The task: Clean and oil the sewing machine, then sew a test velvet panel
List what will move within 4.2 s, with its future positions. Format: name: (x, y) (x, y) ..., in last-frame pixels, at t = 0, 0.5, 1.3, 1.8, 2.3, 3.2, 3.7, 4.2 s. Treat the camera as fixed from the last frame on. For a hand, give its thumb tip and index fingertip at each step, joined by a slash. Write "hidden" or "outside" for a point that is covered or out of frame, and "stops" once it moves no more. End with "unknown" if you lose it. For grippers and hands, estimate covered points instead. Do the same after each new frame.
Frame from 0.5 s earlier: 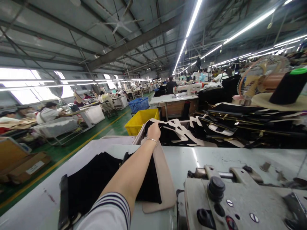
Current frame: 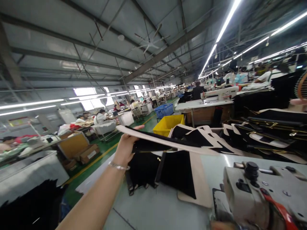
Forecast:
black velvet panel with cream striped flap: (161, 142) outside outside outside outside (185, 164) (197, 152) (208, 141)
left hand: (142, 135)/(143, 129) outside/(106, 229) outside outside outside/(102, 224) (196, 196)/(193, 172) (177, 143)/(180, 135) (193, 185)/(200, 173)

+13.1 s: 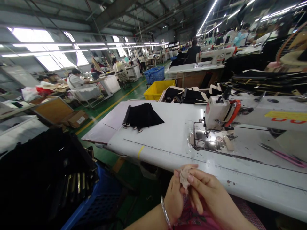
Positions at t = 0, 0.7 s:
left hand: (176, 169)/(192, 170) (199, 188)/(207, 190)

